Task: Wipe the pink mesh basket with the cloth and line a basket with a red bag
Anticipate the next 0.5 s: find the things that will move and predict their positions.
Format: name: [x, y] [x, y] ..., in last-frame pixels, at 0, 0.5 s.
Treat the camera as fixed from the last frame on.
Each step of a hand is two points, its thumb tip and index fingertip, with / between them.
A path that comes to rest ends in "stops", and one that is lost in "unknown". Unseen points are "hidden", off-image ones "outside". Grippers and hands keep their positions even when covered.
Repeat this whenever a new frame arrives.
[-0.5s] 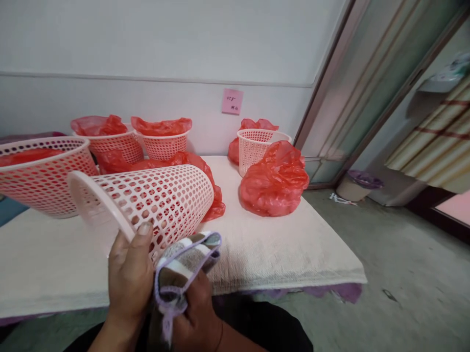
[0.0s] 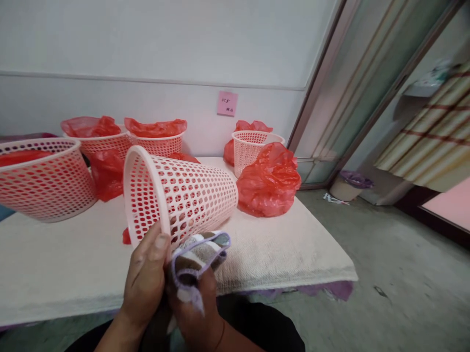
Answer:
striped cloth: [203, 257] [223, 248]
left hand: [169, 228]/[181, 214] [213, 268]/[213, 227]

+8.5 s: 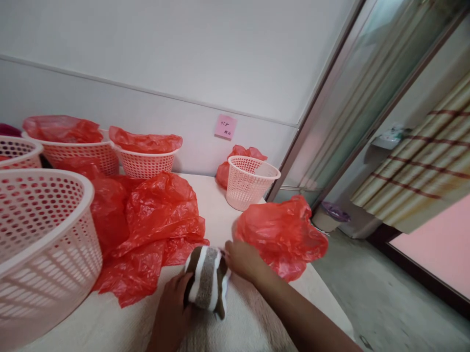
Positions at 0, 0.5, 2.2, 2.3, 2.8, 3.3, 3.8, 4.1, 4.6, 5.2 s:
striped cloth: [207, 279] [170, 286] [139, 300] [137, 298] [140, 305] [137, 302] [131, 319] outside outside outside
small pink mesh basket: [250, 182] [246, 183] [201, 236] [201, 236] [201, 236] [201, 236] [201, 236] [201, 236] [201, 236] [208, 236]
red plastic bag: [163, 215] [163, 215] [146, 219] [139, 221] [147, 204] [216, 144] [230, 125] [251, 161] [234, 178] [222, 183]
left hand: [184, 301]/[191, 274] [138, 308]/[152, 283] [121, 290]/[118, 291] [121, 290]/[118, 291] [123, 289]/[119, 290] [119, 300]/[118, 285] [115, 324]/[114, 300] [119, 297]/[117, 270] [193, 185]/[184, 172] [190, 186]/[185, 189]
right hand: [225, 246]/[225, 243] [252, 183]/[251, 174] [157, 245]/[157, 245] [152, 235]/[150, 239] [178, 128]/[174, 138] outside [339, 93]/[352, 91] [336, 115]/[350, 114] [294, 128]/[296, 130] [222, 209]/[224, 195]

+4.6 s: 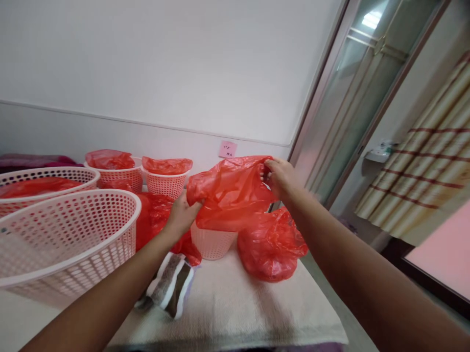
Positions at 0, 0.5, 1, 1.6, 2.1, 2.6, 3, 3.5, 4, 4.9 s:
small pink mesh basket: [214, 238] [214, 232] [207, 227] [195, 235] [197, 240] [209, 252] [211, 253] [212, 254] [216, 256] [220, 267]
red plastic bag: [231, 193] [225, 196] [216, 217] [199, 237] [195, 256] [208, 265] [210, 263] [207, 264] [216, 268] [221, 279]
left hand: [205, 197]/[199, 190] [201, 199]/[198, 201] [185, 224]/[181, 231] [157, 214]/[157, 217] [202, 218]/[198, 211] unknown
right hand: [262, 163]/[263, 164] [223, 214]/[225, 204] [213, 259]/[220, 248] [218, 277]/[221, 282] [222, 293]/[231, 296] [247, 297]/[254, 306] [247, 294]/[254, 303] [248, 292]/[252, 302] [266, 227]/[257, 229] [245, 207]/[252, 211]

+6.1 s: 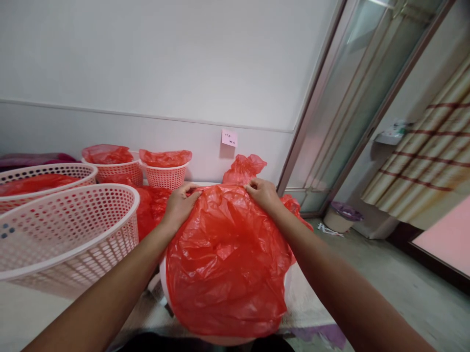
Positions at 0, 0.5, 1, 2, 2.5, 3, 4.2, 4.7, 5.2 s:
small pink mesh basket: [224, 262] [225, 261] [225, 261] [222, 260] [222, 257] [224, 253] [220, 245] stops
red plastic bag: [226, 260] [225, 259] [227, 259] [226, 254] [225, 255] [227, 252] [222, 220] stops
left hand: [202, 190]/[203, 191] [206, 193]/[203, 198] [202, 184]/[197, 197] [199, 187]/[200, 193] [198, 188]/[198, 195] [189, 201]/[191, 205] [175, 217]/[180, 222] [180, 237]/[181, 237] [179, 240]/[180, 238]
right hand: [247, 186]/[253, 192] [244, 185]/[254, 193] [244, 186]/[254, 193] [248, 189]/[253, 194] [254, 203]/[257, 208] [258, 202]/[261, 211] [256, 202]/[257, 207] unknown

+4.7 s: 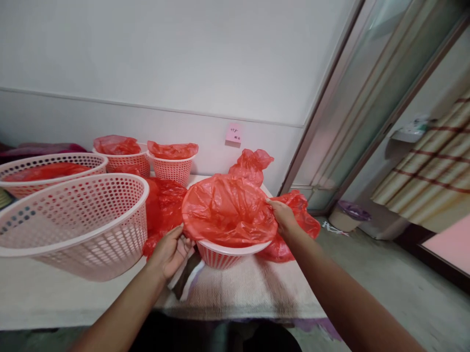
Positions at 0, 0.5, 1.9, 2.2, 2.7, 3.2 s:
left hand: [187, 227]/[189, 226] [187, 229]/[187, 227] [196, 234]/[194, 233] [185, 235]/[181, 234] [211, 228]/[212, 234] [215, 245]/[212, 250]

